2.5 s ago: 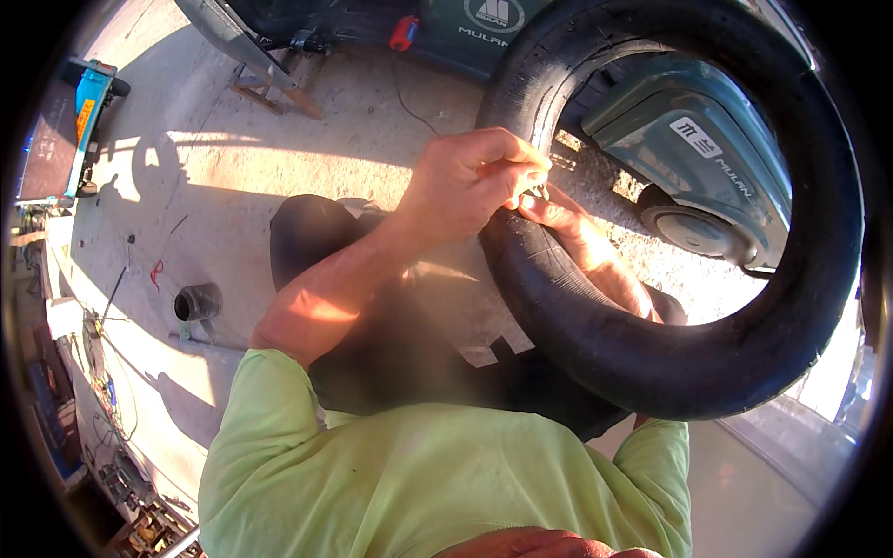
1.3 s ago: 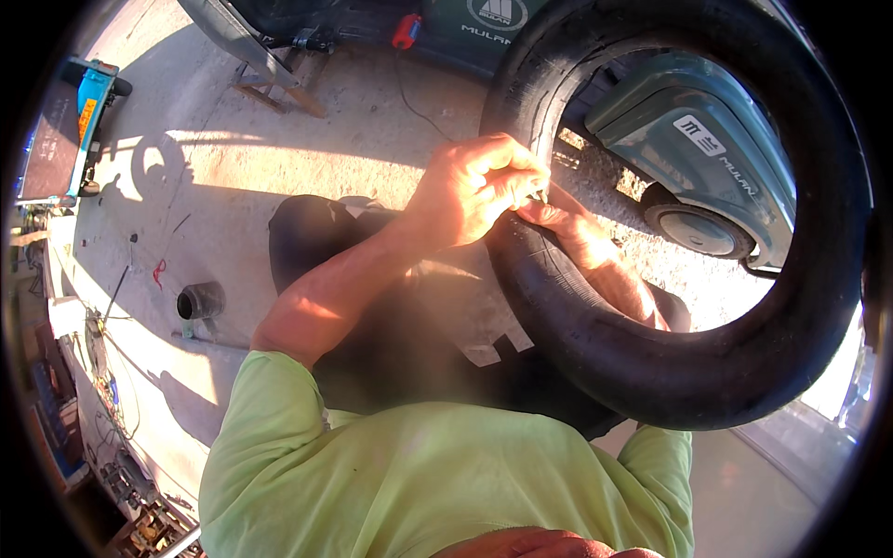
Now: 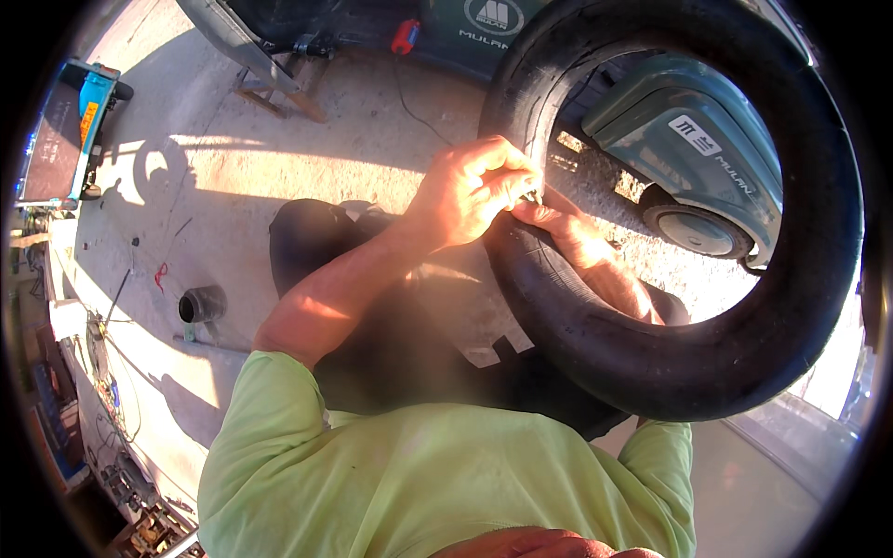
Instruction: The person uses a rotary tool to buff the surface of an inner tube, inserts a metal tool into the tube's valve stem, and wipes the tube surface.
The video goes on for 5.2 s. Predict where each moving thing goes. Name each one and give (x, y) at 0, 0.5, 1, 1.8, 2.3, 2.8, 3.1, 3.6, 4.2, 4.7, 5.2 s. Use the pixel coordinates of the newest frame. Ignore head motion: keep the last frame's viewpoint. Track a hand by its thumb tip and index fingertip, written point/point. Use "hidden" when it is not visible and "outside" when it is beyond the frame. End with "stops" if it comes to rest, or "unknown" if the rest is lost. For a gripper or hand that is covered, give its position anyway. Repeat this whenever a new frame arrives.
black rubber inner tube: (671, 204) (646, 192) (646, 191) (645, 186) (649, 186) (648, 186) (646, 187) (645, 176) (640, 163) stops

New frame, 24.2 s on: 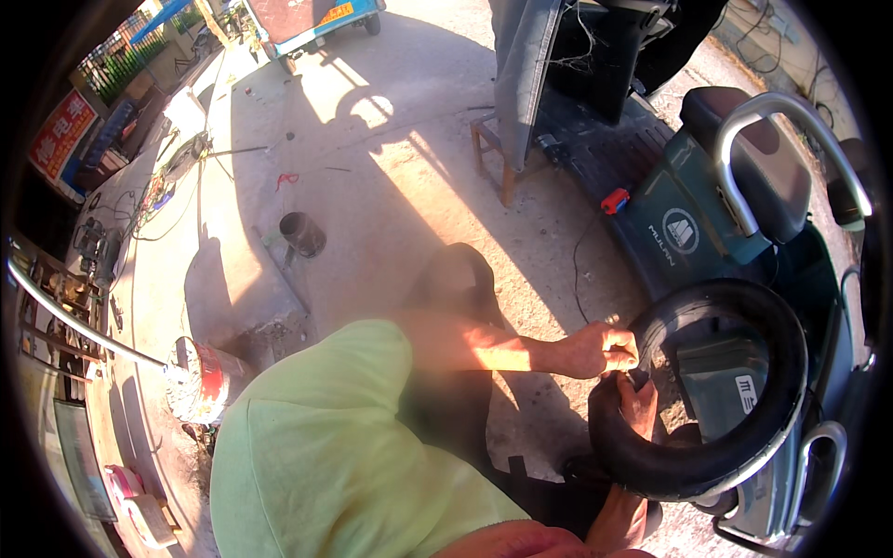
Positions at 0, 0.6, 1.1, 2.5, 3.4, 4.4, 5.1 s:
black rubber inner tube: (699, 389) (699, 389) (697, 389) (669, 381) (606, 357) (606, 380) (610, 403)
left hand: (633, 363)/(628, 366) (632, 361)/(628, 366) (632, 360)/(628, 365) (603, 218)/(605, 222) (613, 330)/(623, 323) (580, 431)/(602, 428) (573, 453)/(586, 451)
right hand: (621, 376)/(624, 380) (620, 376)/(623, 378) (618, 378)/(619, 377) (586, 386)/(606, 367) (588, 383)/(602, 379) (646, 356)/(669, 356) (662, 352)/(655, 349)

